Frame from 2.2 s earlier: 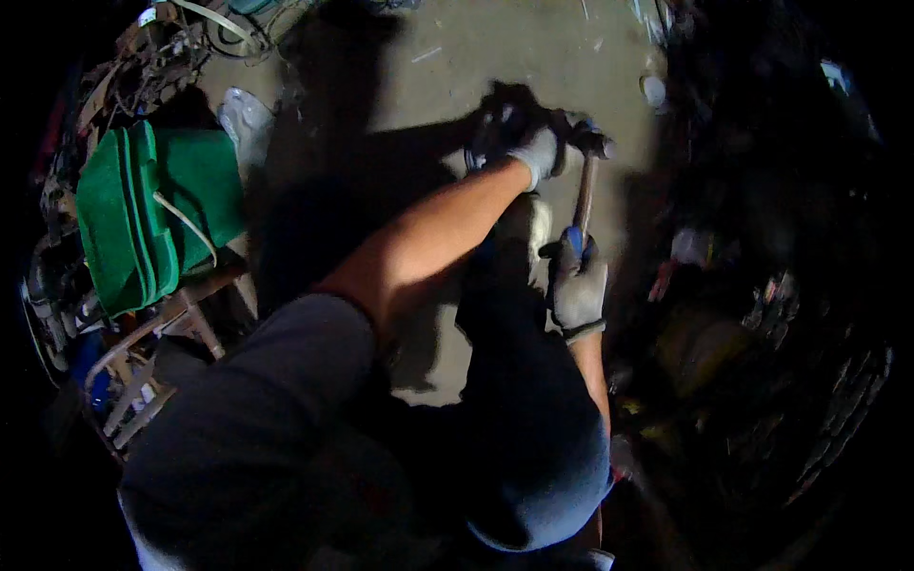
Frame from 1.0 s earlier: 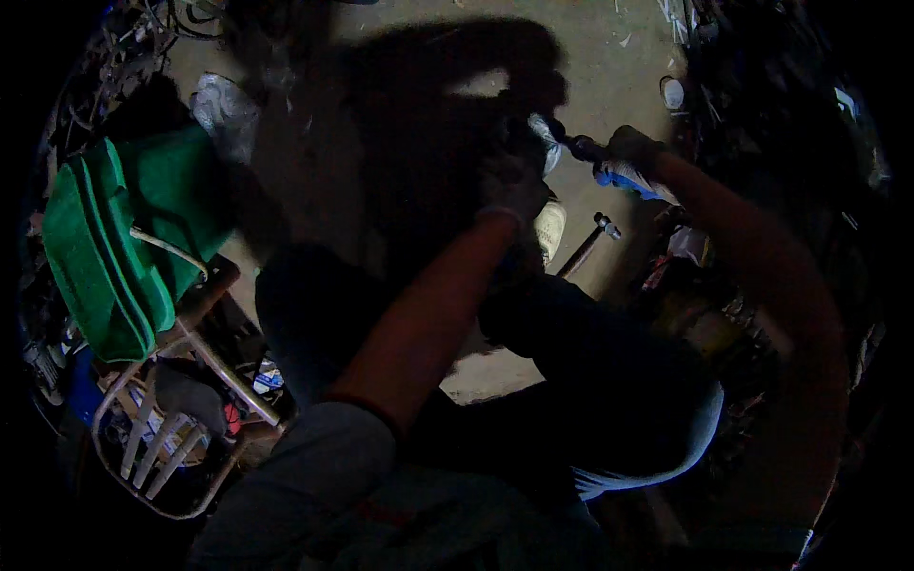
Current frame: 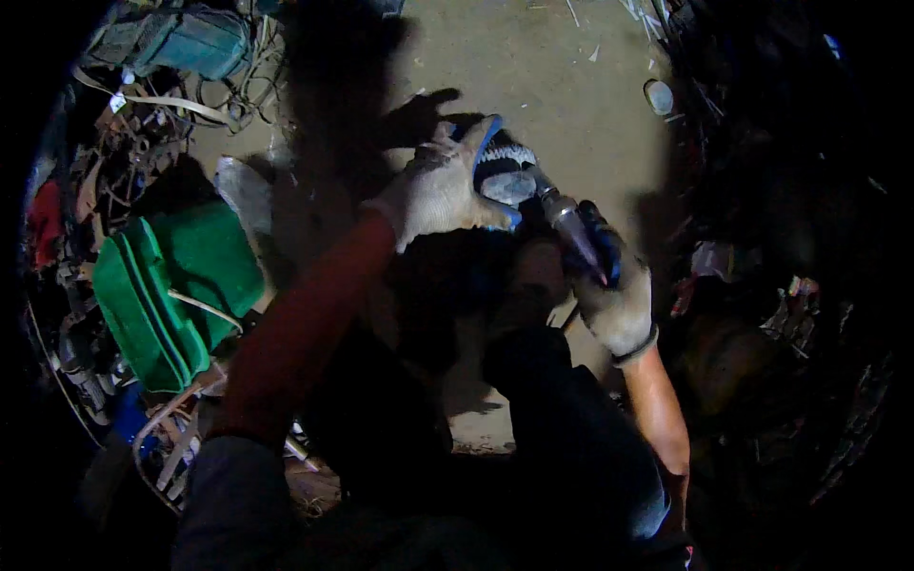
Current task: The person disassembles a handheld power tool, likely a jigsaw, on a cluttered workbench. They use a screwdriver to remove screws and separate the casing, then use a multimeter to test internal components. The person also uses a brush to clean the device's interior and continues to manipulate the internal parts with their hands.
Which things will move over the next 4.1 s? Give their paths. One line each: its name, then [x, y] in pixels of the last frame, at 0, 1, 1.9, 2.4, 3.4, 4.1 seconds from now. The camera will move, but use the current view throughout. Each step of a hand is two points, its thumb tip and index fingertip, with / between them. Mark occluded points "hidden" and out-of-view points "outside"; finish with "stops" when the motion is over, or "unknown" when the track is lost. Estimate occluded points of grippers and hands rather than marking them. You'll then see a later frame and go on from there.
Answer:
dusty blue and silver power tool: [503, 177] [483, 237] [482, 222] [482, 202] [479, 214] [507, 259]
steel manual impact driver: [567, 224] [546, 262] [545, 264] [543, 239] [533, 240] [595, 306]
left hand: [509, 223]/[491, 124] [478, 277]/[469, 173] [487, 265]/[482, 165] [482, 234]/[491, 150] [482, 251]/[494, 166] [518, 308]/[518, 217]
right hand: [572, 269]/[582, 229] [554, 319]/[549, 291] [563, 311]/[554, 290] [547, 274]/[536, 281] [527, 284]/[536, 259] [607, 352]/[592, 315]

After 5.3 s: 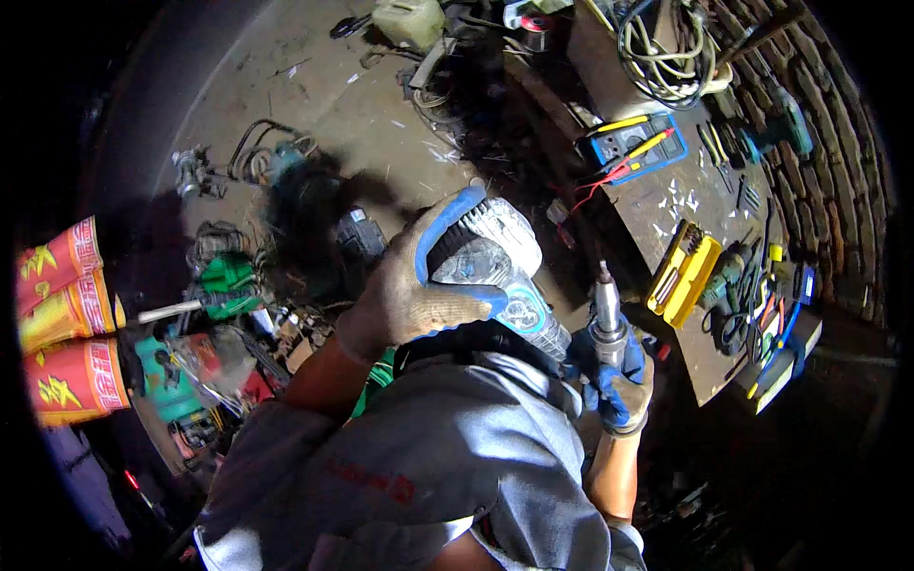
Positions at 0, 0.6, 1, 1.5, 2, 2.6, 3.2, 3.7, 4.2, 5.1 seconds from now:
dusty blue and silver power tool: [493, 274] [481, 192] [483, 193] [483, 214] [475, 223] [479, 235] [447, 105] [645, 231] [656, 222] [702, 171]
steel manual impact driver: [608, 320] [572, 295] [567, 299] [563, 322] [557, 341] [547, 337] [664, 378] [712, 361] [721, 358] [721, 358]
left hand: [486, 306]/[472, 195] [444, 207]/[484, 107] [442, 203]/[487, 117] [447, 225]/[491, 134] [447, 238]/[498, 152] [446, 269]/[507, 152] [447, 114]/[454, 42] [645, 220]/[671, 160] [664, 208]/[684, 189] [690, 186]/[720, 131]
right hand: [598, 376]/[603, 315] [557, 354]/[570, 294] [556, 358]/[567, 295] [547, 380]/[552, 322] [541, 399]/[543, 343] [530, 377]/[528, 335] [658, 381]/[662, 372] [694, 353]/[715, 363] [716, 303]/[744, 288] [716, 262]/[715, 248]

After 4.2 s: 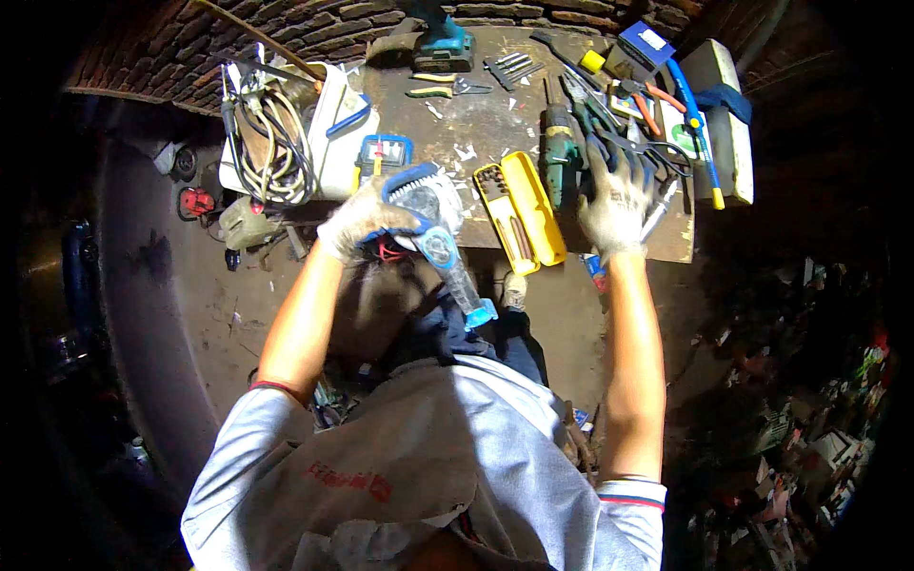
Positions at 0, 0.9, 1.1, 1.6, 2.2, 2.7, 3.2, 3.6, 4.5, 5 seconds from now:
dusty blue and silver power tool: [434, 234] [387, 180] [385, 175] [390, 177] [407, 193] [404, 210] [421, 218] [427, 202] [407, 207] [388, 185]
green T-handle screwdriver: hidden [457, 213] [445, 207] [453, 210] [466, 227] [471, 249] [470, 281] [475, 268] [460, 241] [466, 201]
left hand: [418, 227]/[433, 173] [388, 210]/[365, 127] [391, 214]/[365, 122] [397, 219]/[373, 119] [410, 248]/[391, 122] [394, 223]/[415, 151] [388, 249]/[432, 173] [399, 234]/[442, 153] [391, 227]/[419, 149] [392, 197]/[406, 133]
right hand: [591, 186]/[595, 143] [462, 238]/[465, 213] [452, 232]/[456, 202] [460, 239]/[468, 205] [519, 232]/[471, 225] [515, 261]/[470, 245] [478, 315]/[466, 276] [482, 301]/[470, 263] [479, 276]/[471, 237] [495, 269]/[511, 199]

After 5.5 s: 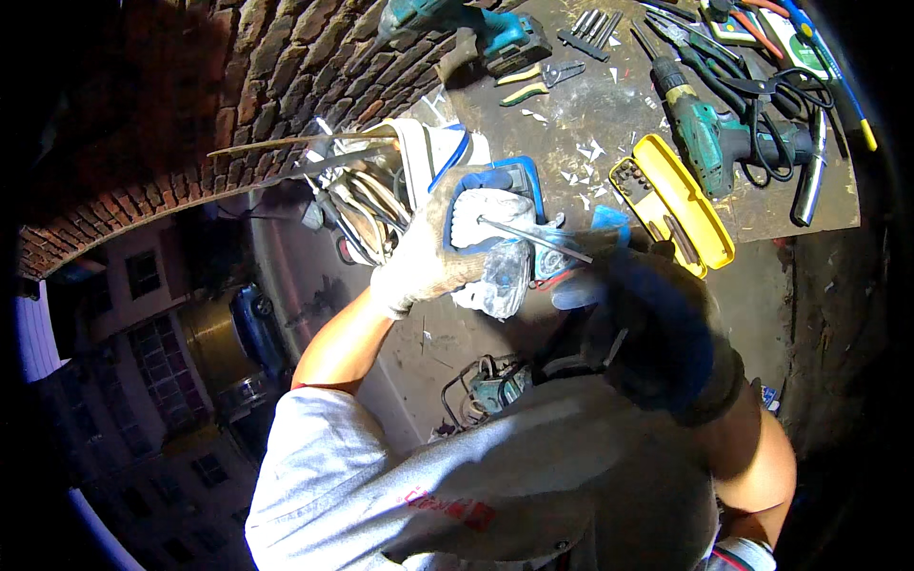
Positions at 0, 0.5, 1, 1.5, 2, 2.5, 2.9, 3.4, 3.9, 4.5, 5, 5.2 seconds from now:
dusty blue and silver power tool: [507, 246] [495, 243] [497, 244] [521, 256] [527, 250] [539, 256] [530, 245] [512, 241] [515, 248] [524, 253] [543, 269] [539, 261]
green T-handle screwdriver: [588, 260] [563, 247] [569, 266] [600, 299] [601, 298] [617, 310] [625, 324] [616, 317] [593, 318] [603, 309] [621, 320] [618, 310]
left hand: [508, 265]/[498, 178] [497, 254]/[484, 174] [495, 262]/[493, 179] [514, 280]/[516, 187] [519, 271]/[523, 180] [524, 282]/[531, 187] [527, 288]/[531, 187] [511, 268]/[507, 178] [513, 276]/[509, 181] [503, 274]/[518, 183] [521, 291]/[537, 193] [525, 285]/[532, 185]
right hand: [638, 271]/[588, 280] [591, 294]/[581, 261] [629, 302]/[618, 229] [632, 307]/[589, 321] [631, 319]/[618, 290] [676, 318]/[631, 324] [608, 372]/[591, 337] [700, 338]/[701, 273] [601, 342]/[586, 311] [716, 288]/[685, 318] [635, 355]/[607, 345] [605, 371]/[593, 328]

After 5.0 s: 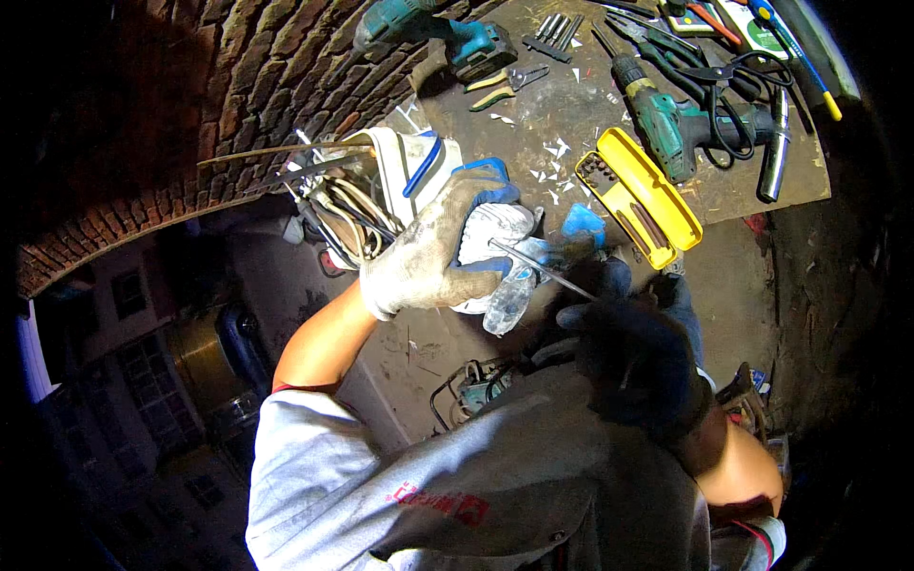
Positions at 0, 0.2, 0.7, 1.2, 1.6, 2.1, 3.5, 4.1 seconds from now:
dusty blue and silver power tool: [514, 257] [510, 249] [481, 243] [507, 246] [502, 241] [506, 245] [486, 256] [489, 266]
steel manual impact driver: [775, 154] [775, 154] [775, 154] [775, 154] [775, 154] [775, 154] [777, 161] [792, 165]
green T-handle screwdriver: [590, 297] [588, 290] [560, 269] [572, 290] [588, 275] [576, 283] [543, 285] [556, 283]
left hand: [495, 279]/[505, 186] [498, 273]/[500, 179] [477, 252]/[474, 176] [492, 266]/[498, 180] [491, 261]/[489, 178] [499, 263]/[494, 180] [462, 272]/[454, 204] [469, 276]/[458, 211]
right hand: [606, 329]/[579, 323] [580, 349]/[566, 310] [672, 280]/[671, 226] [588, 315]/[577, 288] [692, 302]/[675, 267] [617, 325]/[598, 282] [767, 108]/[794, 121] [803, 122]/[804, 128]

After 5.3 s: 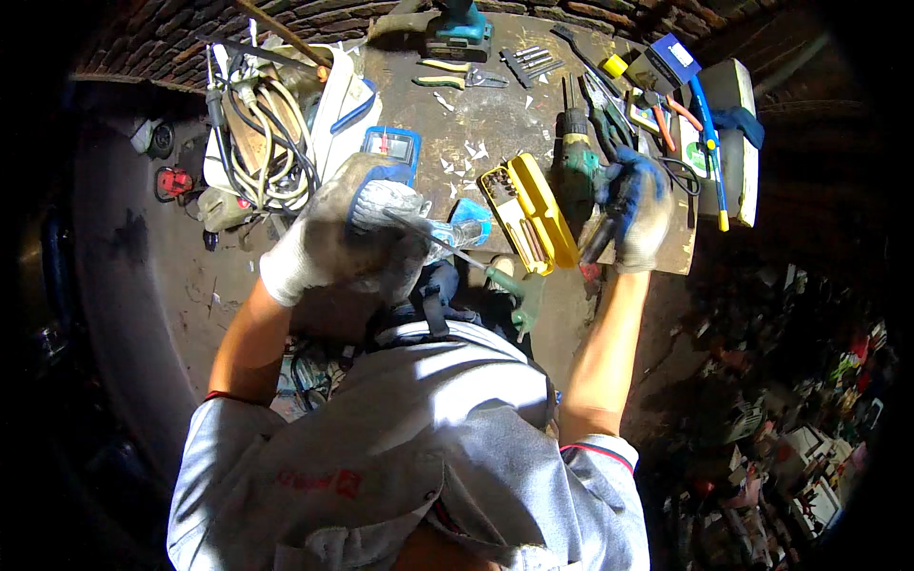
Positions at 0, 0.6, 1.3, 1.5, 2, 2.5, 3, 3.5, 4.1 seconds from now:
dusty blue and silver power tool: [404, 231] [390, 232] [382, 229] [381, 228] [378, 227] [383, 231] [380, 235] [383, 237] [389, 238]
steel manual impact driver: [606, 228] [505, 183] [494, 175] [485, 169] [491, 175] [500, 183] [508, 191] [525, 201] [525, 226]
green T-handle screwdriver: [488, 271] [474, 260] [463, 254] [463, 249] [461, 246] [468, 255] [465, 263] [466, 270] [470, 276]
left hand: [393, 235]/[401, 178] [377, 239]/[382, 179] [377, 236]/[380, 182] [380, 237]/[377, 176] [382, 236]/[375, 175] [386, 235]/[384, 179] [381, 242]/[381, 182] [374, 257]/[371, 185] [368, 260]/[371, 198]
right hand: [645, 166]/[622, 155] [497, 179]/[503, 169] [491, 174]/[499, 164] [484, 169]/[489, 155] [495, 175]/[499, 156] [503, 221]/[500, 199] [509, 217]/[539, 209] [520, 226]/[549, 231] [588, 202]/[578, 186]

